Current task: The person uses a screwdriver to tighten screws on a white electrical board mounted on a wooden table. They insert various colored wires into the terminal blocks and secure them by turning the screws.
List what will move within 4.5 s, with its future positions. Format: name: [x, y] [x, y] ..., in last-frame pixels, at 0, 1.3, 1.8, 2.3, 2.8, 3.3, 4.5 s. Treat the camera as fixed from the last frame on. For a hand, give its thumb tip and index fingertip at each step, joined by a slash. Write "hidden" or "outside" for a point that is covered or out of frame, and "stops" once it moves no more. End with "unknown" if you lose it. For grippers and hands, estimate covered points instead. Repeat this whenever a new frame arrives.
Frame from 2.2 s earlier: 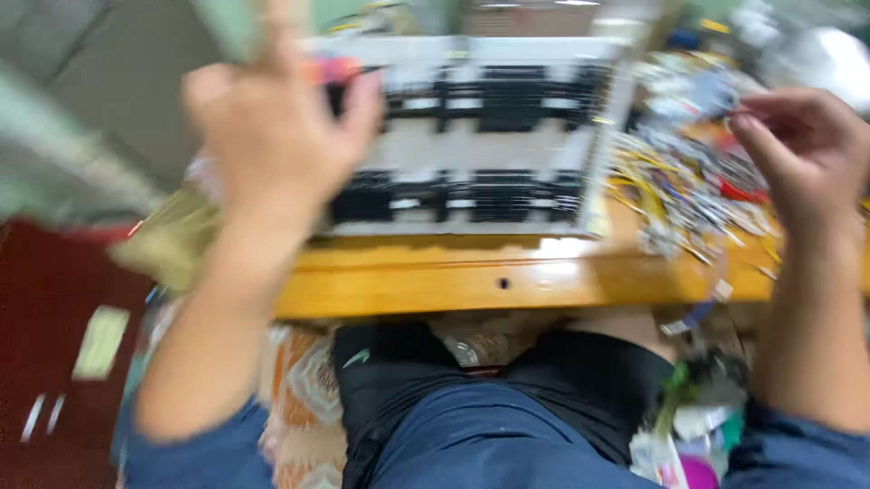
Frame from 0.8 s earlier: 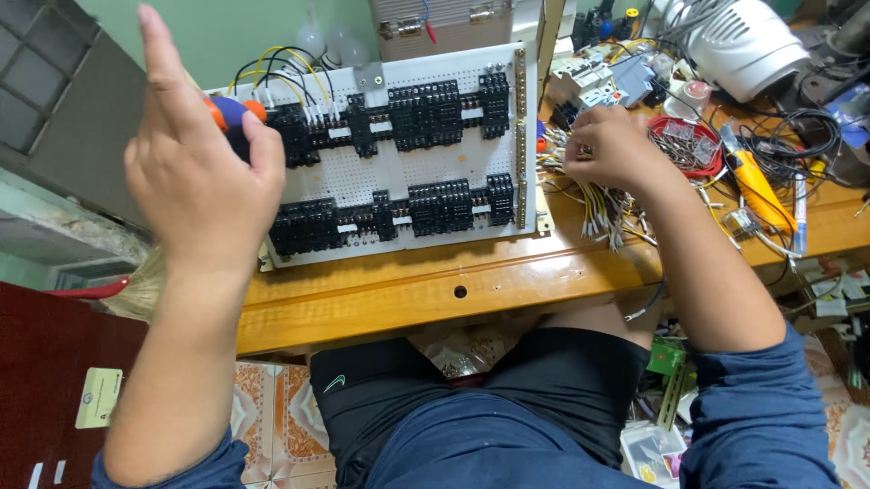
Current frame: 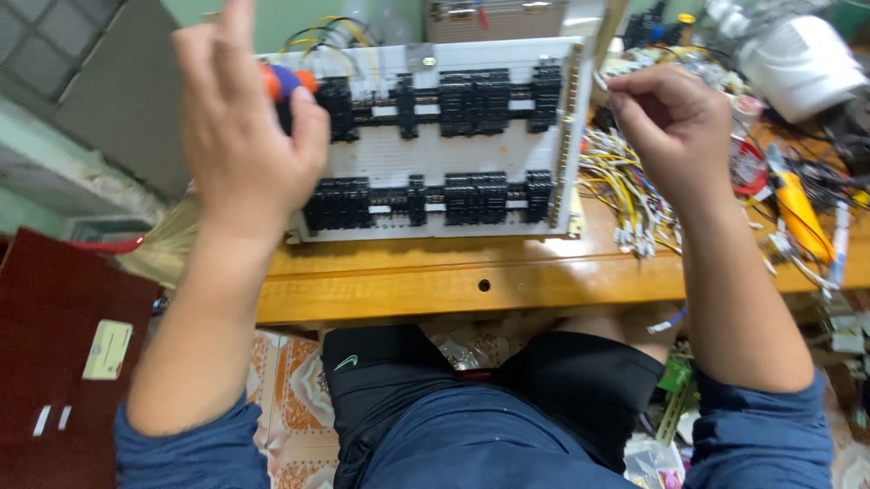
orange and purple screwdriver: [281, 83] [254, 102] [265, 98] [263, 95] [269, 109] [275, 108] [266, 106]
white wire: [601, 82] outside outside outside outside stops
left hand: [300, 97]/outside [266, 110]/[228, 40] [289, 108]/[250, 45] [281, 114]/[259, 74] [285, 122]/[276, 90] [279, 124]/[255, 83] [262, 114]/[252, 80]
right hand: [613, 94]/[606, 89] [340, 55]/[332, 69] [337, 52]/[340, 61] [330, 58]/[332, 67] stops

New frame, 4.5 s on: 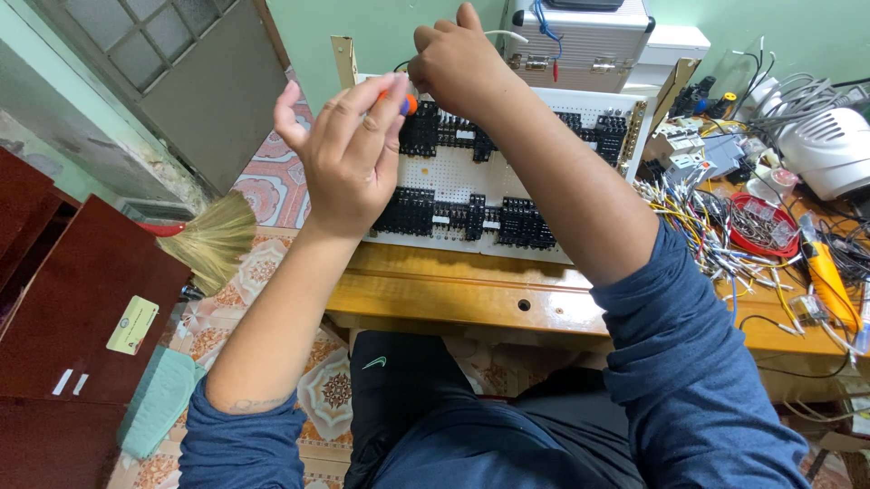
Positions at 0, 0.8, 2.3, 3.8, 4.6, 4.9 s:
orange and purple screwdriver: [402, 103] [405, 116] [405, 118] [442, 135] [451, 142] [456, 141]
white wire: [495, 33] [508, 85] [532, 102] [480, 47] [466, 46] [468, 47]
left hand: [395, 110]/[400, 80] [419, 120]/[411, 84] [412, 132]/[376, 108] [452, 157]/[426, 129] [464, 165]/[447, 147] [465, 164]/[453, 146]
right hand: [425, 75]/[422, 85] [440, 83]/[434, 91] [435, 87]/[440, 87] [517, 64]/[517, 80] [476, 103]/[479, 91] [479, 95]/[484, 96]

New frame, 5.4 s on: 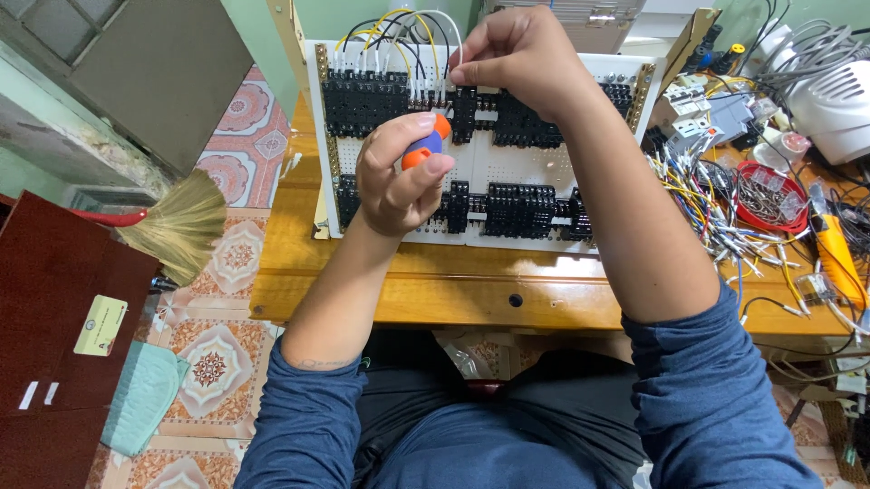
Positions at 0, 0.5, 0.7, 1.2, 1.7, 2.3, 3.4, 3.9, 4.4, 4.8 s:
orange and purple screwdriver: [427, 143] [434, 142] [421, 134] [429, 134] [437, 147] [438, 148] [453, 161] [442, 160] [440, 150] [450, 154]
left hand: [442, 167]/[441, 156] [443, 156]/[454, 152] [435, 171]/[441, 146] [428, 169]/[440, 145] [454, 177]/[449, 157] [434, 189]/[451, 157] [459, 184]/[480, 178] [458, 184]/[466, 185] [460, 194]/[455, 168] [465, 194]/[471, 173]
right hand: [451, 78]/[462, 65] [444, 81]/[456, 59] [439, 88]/[457, 65] [438, 89]/[456, 73] [439, 88]/[459, 77] [440, 80]/[468, 69] [438, 81]/[463, 71] [441, 95]/[461, 87] [438, 92]/[457, 87] [438, 94]/[466, 91]

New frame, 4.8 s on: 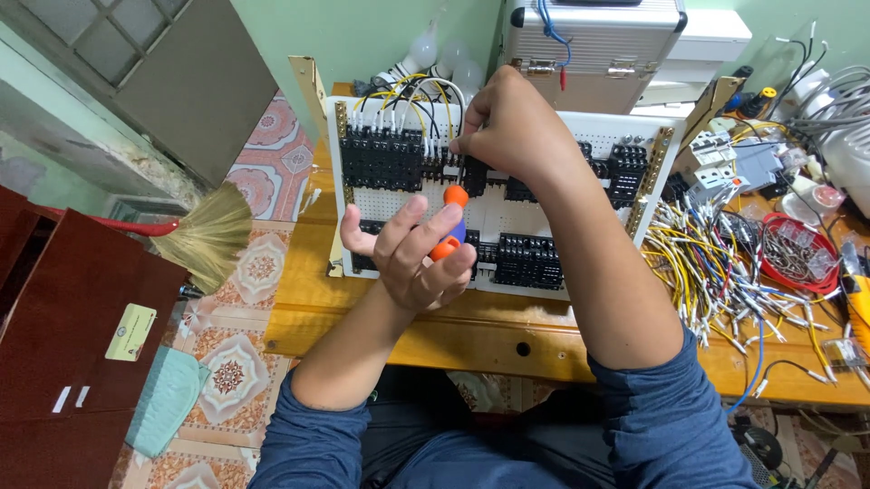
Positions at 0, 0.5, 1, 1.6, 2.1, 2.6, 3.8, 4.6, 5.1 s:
orange and purple screwdriver: [453, 225] [445, 226] [445, 225] [444, 224] [445, 220] [450, 223] [438, 230] [323, 187] [346, 181]
left hand: [467, 262]/[472, 249] [452, 262]/[469, 255] [454, 245]/[460, 244] [436, 262]/[449, 241] [435, 272]/[445, 245] [439, 277]/[452, 240] [461, 252]/[460, 231] [336, 195]/[290, 155] [354, 187]/[322, 151]
right hand: [448, 150]/[475, 150] [450, 150]/[483, 150] [450, 150]/[471, 145] [449, 147]/[471, 145] [449, 148]/[472, 144] [450, 149]/[474, 143] [450, 149]/[469, 139] [460, 125]/[475, 129] [457, 122]/[474, 129]

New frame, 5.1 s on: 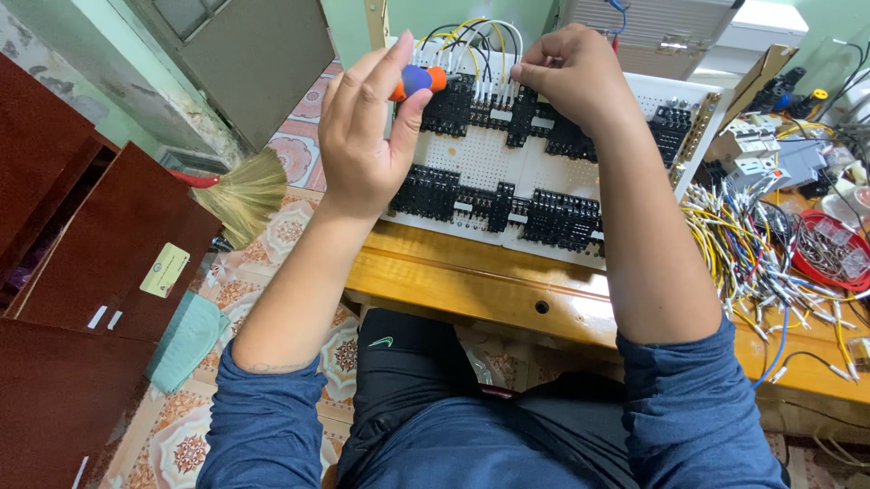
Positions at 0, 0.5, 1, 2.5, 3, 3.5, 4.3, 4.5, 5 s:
orange and purple screwdriver: [416, 82] [417, 75] [423, 77] [418, 85] [407, 72] [449, 179] [511, 339] [498, 311] [439, 53]
black wire: hidden hidden hidden hidden hidden [807, 327] [573, 318] [584, 288] [549, 45]
left hand: [421, 91]/[402, 45] [423, 85]/[405, 40] [431, 88]/[416, 43] [419, 91]/[424, 17] [421, 70]/[389, 65] unknown
right hand: [512, 70]/[527, 78] [513, 74]/[525, 77] [515, 73]/[526, 75] [581, 258]/[582, 254] [700, 293]/[710, 299] [795, 307]/[800, 314] [620, 304]/[630, 297] [651, 262]/[664, 254] [616, 68]/[634, 68]

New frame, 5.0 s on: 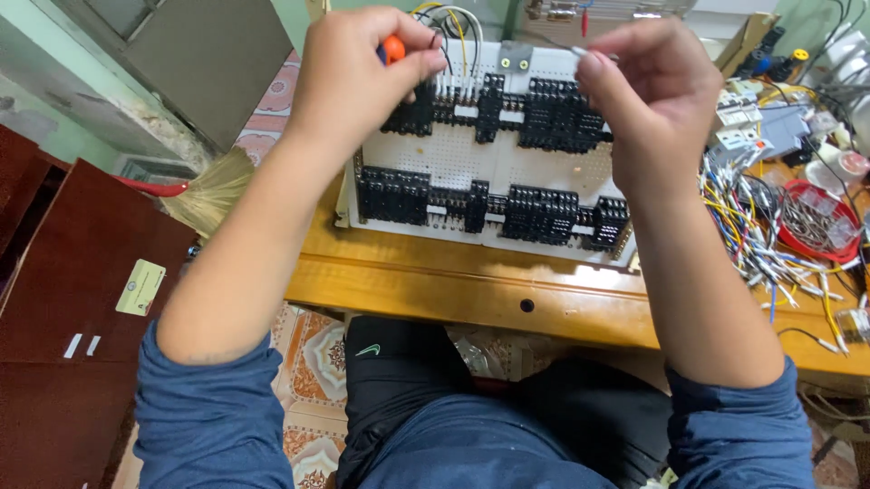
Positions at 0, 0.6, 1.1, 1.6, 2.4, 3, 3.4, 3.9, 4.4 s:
orange and purple screwdriver: [390, 50] [393, 32] [403, 41] [394, 34] [226, 37] [306, 67] [320, 70] [347, 60] [392, 75]
black wire: [510, 34] outside [454, 23] [413, 24] [451, 20] stops
left hand: [441, 60]/[439, 50] [429, 43]/[427, 42] [428, 42]/[429, 42] [417, 43]/[415, 16] [261, 26]/outside [319, 75]/outside [333, 78]/outside [354, 69]/outside [405, 105]/[406, 52]
right hand: [585, 58]/[604, 55] [536, 22]/[550, 22] [524, 30]/[529, 21] [416, 37]/[408, 17] [432, 35]/[434, 28] [437, 37]/[431, 26] [438, 39]/[431, 27] [422, 42]/[430, 27] [427, 40]/[431, 26]

